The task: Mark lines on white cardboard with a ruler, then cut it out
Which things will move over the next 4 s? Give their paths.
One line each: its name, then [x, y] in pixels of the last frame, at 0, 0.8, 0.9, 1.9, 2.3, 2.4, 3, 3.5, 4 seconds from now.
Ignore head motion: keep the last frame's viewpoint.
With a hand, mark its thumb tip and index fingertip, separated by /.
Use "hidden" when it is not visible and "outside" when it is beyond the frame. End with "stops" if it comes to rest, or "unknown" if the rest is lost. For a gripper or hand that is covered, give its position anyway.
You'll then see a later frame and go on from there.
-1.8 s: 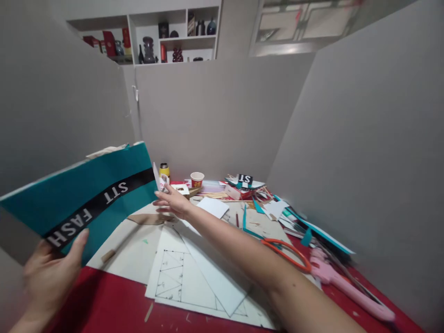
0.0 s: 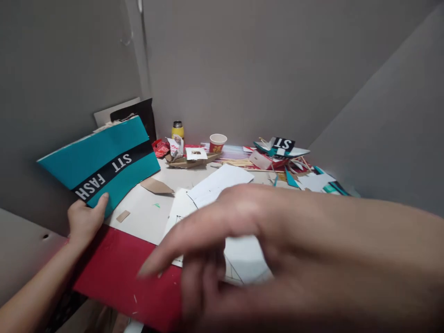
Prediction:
teal paper bag with black stripe: [105, 168] [104, 168] [104, 168] [116, 171] [109, 166] [106, 166] [108, 172] [126, 178] [139, 176]
pointed brown cardboard piece: [157, 188] [153, 188] [152, 188] [213, 192] [203, 201] [192, 205] [138, 200] stops
left hand: [108, 198]/[97, 213] [103, 199]/[94, 215] [103, 199]/[94, 214] [108, 198]/[95, 214] [103, 196]/[97, 209] [102, 197]/[95, 209] [106, 200]/[92, 221] [106, 210]/[109, 213] [98, 199]/[112, 189]
right hand: [200, 268]/[165, 251] [158, 187]/[161, 185] [157, 186]/[160, 185] [240, 224]/[219, 210] [224, 223]/[209, 206] [208, 225]/[199, 206] [149, 215]/[152, 206] [163, 167]/[166, 137] [172, 156]/[166, 146]

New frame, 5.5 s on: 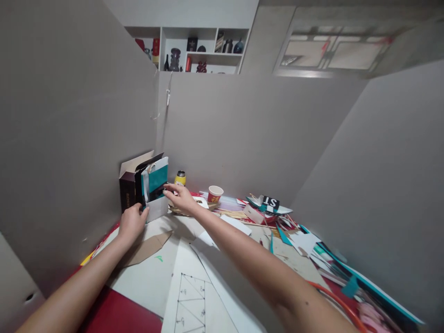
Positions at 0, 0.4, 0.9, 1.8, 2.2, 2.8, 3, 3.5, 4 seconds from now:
large white cardboard rectangle: [232, 282] [232, 282] [232, 282] [260, 293] [284, 269] [283, 261] [282, 261] [276, 270] [272, 275]
white cardboard panel with teal back: [237, 225] [237, 225] [237, 225] [237, 230] [223, 239] [223, 237] [223, 223] [176, 201] [137, 219]
left hand: [148, 212]/[144, 207] [144, 214]/[141, 220] [210, 243]/[198, 237] [219, 235]/[206, 231] [214, 234]/[210, 228] [226, 229]/[221, 225] [224, 217]/[221, 215] [168, 195]/[168, 190] [131, 201]/[135, 199]
right hand: [162, 191]/[161, 187] [218, 212]/[211, 212] [267, 294]/[256, 272] [262, 279]/[262, 283] [289, 262]/[289, 267] [288, 257]/[287, 257] [285, 257]/[284, 255] [277, 262]/[271, 258] [274, 268]/[273, 265]

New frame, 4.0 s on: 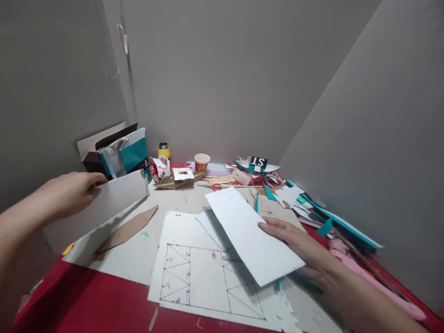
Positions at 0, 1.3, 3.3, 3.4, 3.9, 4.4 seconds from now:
large white cardboard rectangle: [251, 234] [262, 228] [226, 259] [226, 261] [196, 246] [195, 241]
white cardboard panel with teal back: [101, 207] [157, 182] stops
small folded white cardboard piece: [212, 228] [212, 224] [136, 197] stops
green-handled scissors: [305, 274] [305, 274] [305, 274] [305, 274] [305, 274] [294, 258]
left hand: [96, 188]/[103, 185] [205, 216]/[206, 208] [168, 197]/[164, 197] [186, 204]/[182, 201] [195, 202]/[190, 202] [193, 204]/[190, 202]
right hand: [254, 227]/[253, 224] [264, 222]/[261, 216] [244, 260]/[230, 236] [243, 263]/[227, 236] [280, 236]/[269, 224] [296, 255]/[270, 222]

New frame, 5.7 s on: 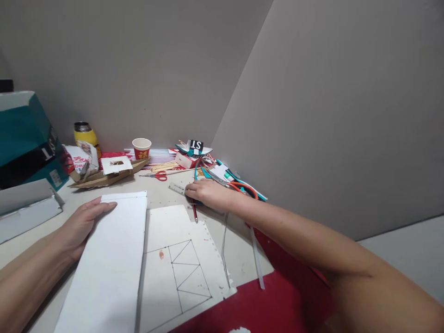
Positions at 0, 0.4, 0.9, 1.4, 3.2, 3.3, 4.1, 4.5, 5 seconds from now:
large white cardboard rectangle: [111, 264] [111, 262] [116, 262] [109, 266] hidden [136, 274] [117, 272] [123, 285] [121, 284]
paper sheet with triangle diagram: [163, 273] [163, 273] [163, 273] [163, 273] [163, 273] [163, 273] [153, 258] stops
red pencil: hidden [188, 198] [183, 196] [182, 195] [239, 185] [238, 195] [226, 194] [190, 214] [235, 201]
clear plastic ruler: [180, 190] [180, 190] [180, 190] [184, 188] [265, 245] [268, 256] [222, 258] [222, 278] [244, 262]
left hand: [119, 207]/[114, 198] [123, 209]/[117, 202] [126, 209]/[122, 204] [130, 211]/[126, 198] unknown

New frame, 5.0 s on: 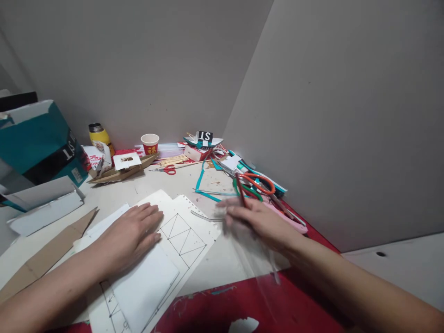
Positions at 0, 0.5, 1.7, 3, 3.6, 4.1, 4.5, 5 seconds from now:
large white cardboard rectangle: [132, 266] [127, 270] [133, 276] stops
red pencil: [241, 192] [226, 182] [197, 193] [238, 164] [229, 165] [225, 167] stops
clear plastic ruler: [253, 254] [241, 237] [184, 207] [183, 204] [182, 192] [180, 196] [181, 196] [178, 199]
thin teal cardboard strip: [210, 196] [206, 194] hidden [196, 189] stops
left hand: [161, 234]/[166, 218] [163, 241]/[165, 218] [151, 197]/[147, 200] [167, 211]/[169, 206] [157, 201]/[157, 192] [148, 189]/[149, 184] [144, 182]/[149, 183] [143, 185]/[147, 191]
right hand: [223, 207]/[218, 205] [212, 200]/[209, 199] [197, 216]/[198, 215] [206, 176]/[209, 179] [210, 177]/[204, 177] [202, 190]/[202, 187] [203, 192]/[203, 188] [205, 193]/[206, 189]

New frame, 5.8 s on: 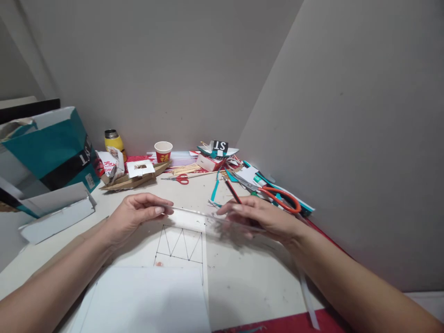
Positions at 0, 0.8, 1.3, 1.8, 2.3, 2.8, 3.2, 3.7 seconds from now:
red pencil: [234, 192] [235, 201] [225, 208] [221, 216] [221, 217] stops
left hand: [165, 208]/[166, 205] [164, 203]/[167, 192] [170, 214]/[171, 212] stops
right hand: [229, 209]/[219, 216] [225, 222]/[217, 212] [224, 225]/[217, 220] [223, 226]/[216, 222] stops

